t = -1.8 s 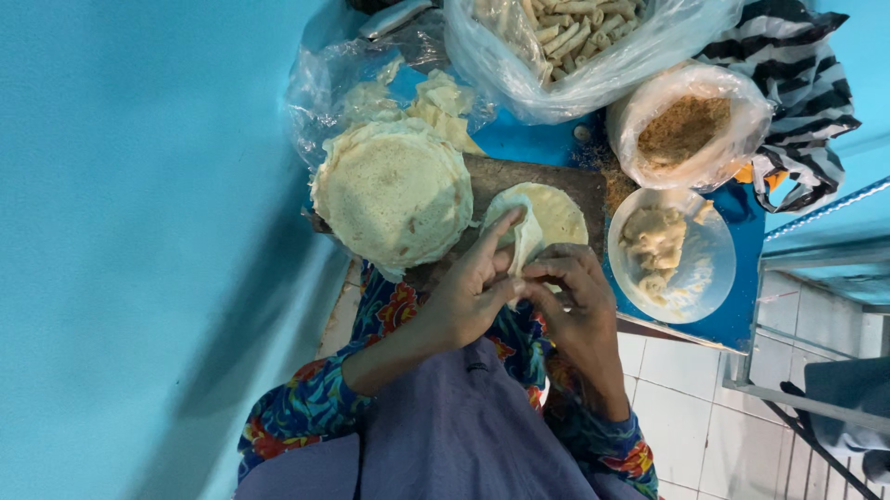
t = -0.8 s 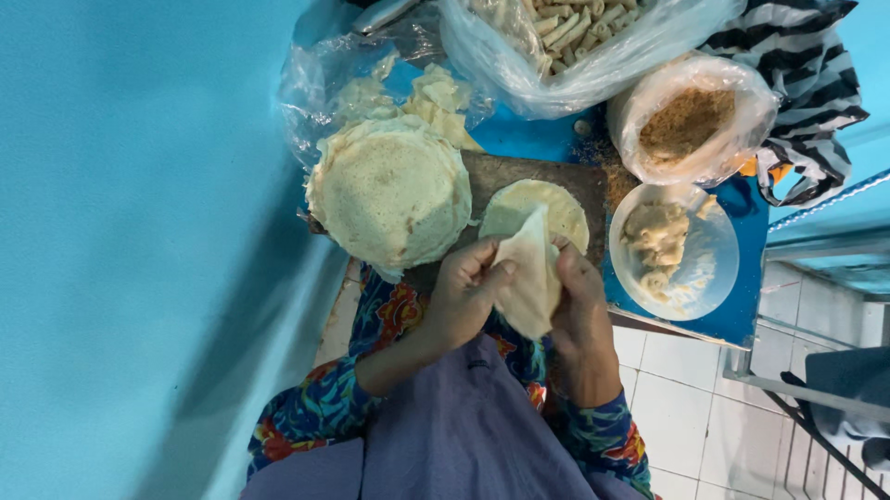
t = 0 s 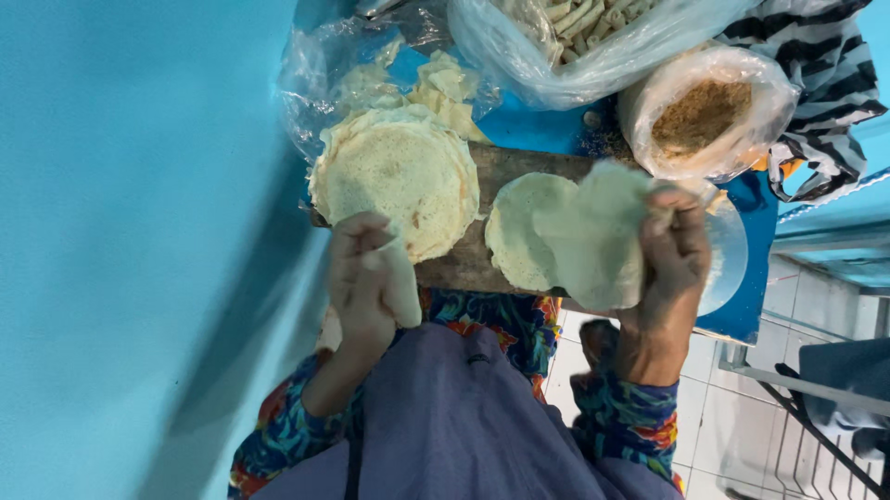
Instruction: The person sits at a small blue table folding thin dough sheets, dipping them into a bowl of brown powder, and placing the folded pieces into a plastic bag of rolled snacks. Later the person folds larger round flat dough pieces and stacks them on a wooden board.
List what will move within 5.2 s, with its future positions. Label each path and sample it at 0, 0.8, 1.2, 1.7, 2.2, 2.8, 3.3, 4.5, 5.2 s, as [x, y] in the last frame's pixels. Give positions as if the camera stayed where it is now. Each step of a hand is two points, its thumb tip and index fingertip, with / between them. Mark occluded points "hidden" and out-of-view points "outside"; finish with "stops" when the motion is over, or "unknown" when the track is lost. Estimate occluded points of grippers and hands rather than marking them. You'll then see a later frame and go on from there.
small thin round dough sheet: [598, 236] [549, 225] [555, 220] [555, 220] hidden hidden hidden hidden hidden
small thin round dough sheet: [398, 282] [420, 283] [420, 285] [566, 287] [558, 236] [564, 227] stops
yellowish round dough sheet: hidden hidden hidden hidden hidden hidden hidden [636, 177] [546, 246]
large pale round dough sheet: [396, 183] [396, 183] [396, 183] [396, 183] [396, 183] [396, 183] [396, 187] [631, 183] [541, 252]
left hand: [375, 254]/[382, 226] [507, 287]/[499, 269] [505, 279]/[500, 267] [522, 253]/[525, 231] [511, 244]/[518, 237] [480, 269]/[499, 251] [346, 225]/[325, 206] [403, 219]/[394, 173] [469, 240]/[516, 223]
right hand: [646, 221]/[654, 203] [565, 246]/[581, 214] [598, 254]/[621, 223] [569, 267]/[566, 247] [580, 257]/[565, 236] [549, 270]/[558, 254] [416, 255]/[414, 210] [673, 181]/[657, 161] [589, 214]/[602, 186]

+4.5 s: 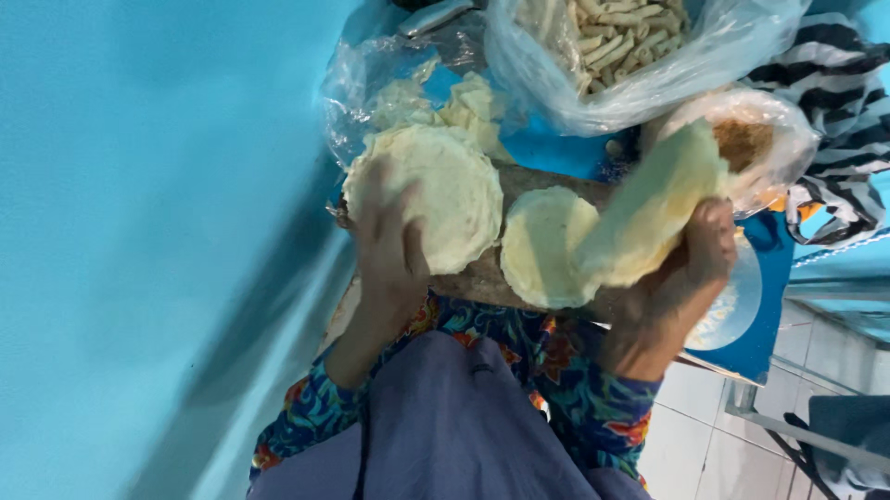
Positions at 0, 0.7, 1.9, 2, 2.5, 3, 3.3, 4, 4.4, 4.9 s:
yellowish round dough sheet: [654, 206] [572, 269] [565, 256] [569, 256] [548, 267] [564, 276] [561, 290] [623, 248] [564, 238] [566, 249]
large pale round dough sheet: [648, 211] [554, 270] [520, 239] [521, 239] [507, 243] [512, 278] [505, 283] [350, 245] [370, 258] [375, 258]
left hand: [424, 227]/[420, 182] [486, 252]/[531, 241] [539, 290]/[543, 277] [540, 292]/[545, 281] [523, 288]/[524, 272] [507, 290]/[504, 281] [496, 281]/[496, 265] [313, 261]/[322, 218] [341, 249]/[359, 245] [349, 251]/[366, 258]
right hand: [690, 212]/[676, 192] [605, 238]/[620, 212] [564, 284]/[566, 273] [563, 284]/[565, 276] [547, 290]/[545, 283] [536, 284]/[543, 253] [562, 273]/[559, 255] [668, 250]/[658, 225] [585, 244]/[592, 232] [586, 258]/[613, 237]

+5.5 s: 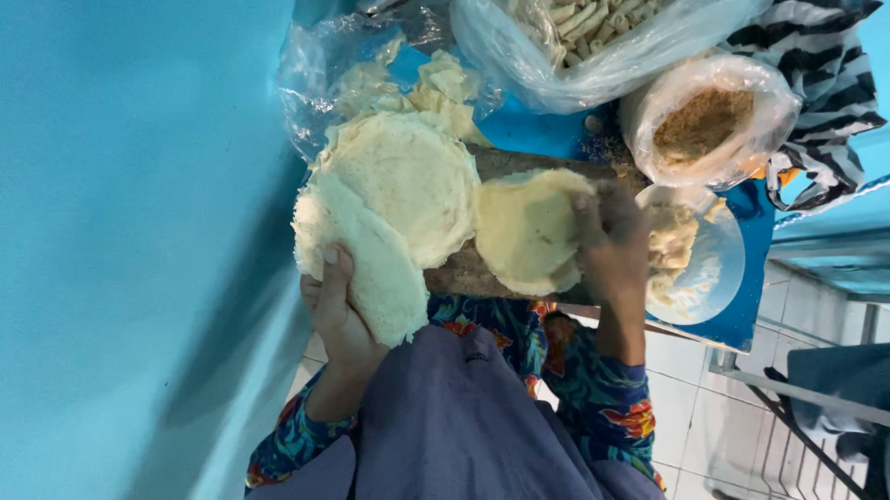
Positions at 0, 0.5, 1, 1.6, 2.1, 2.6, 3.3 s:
yellowish round dough sheet: [534, 229] [535, 230] [541, 232] [557, 228] stops
large pale round dough sheet: [362, 258] [371, 256] [377, 260] [385, 261] [426, 253] [496, 241] [501, 233]
left hand: [333, 251]/[354, 247] [345, 251]/[364, 242] [355, 255]/[375, 256] [366, 256]/[382, 248] [413, 247]/[416, 234] [476, 254]/[495, 265] [508, 284]/[518, 277]
right hand: [577, 194]/[582, 192] [574, 212]/[577, 208] [575, 228]/[584, 218] [586, 236]/[597, 235] [585, 237]/[599, 238] [504, 280]/[520, 251] [524, 279]/[535, 263]

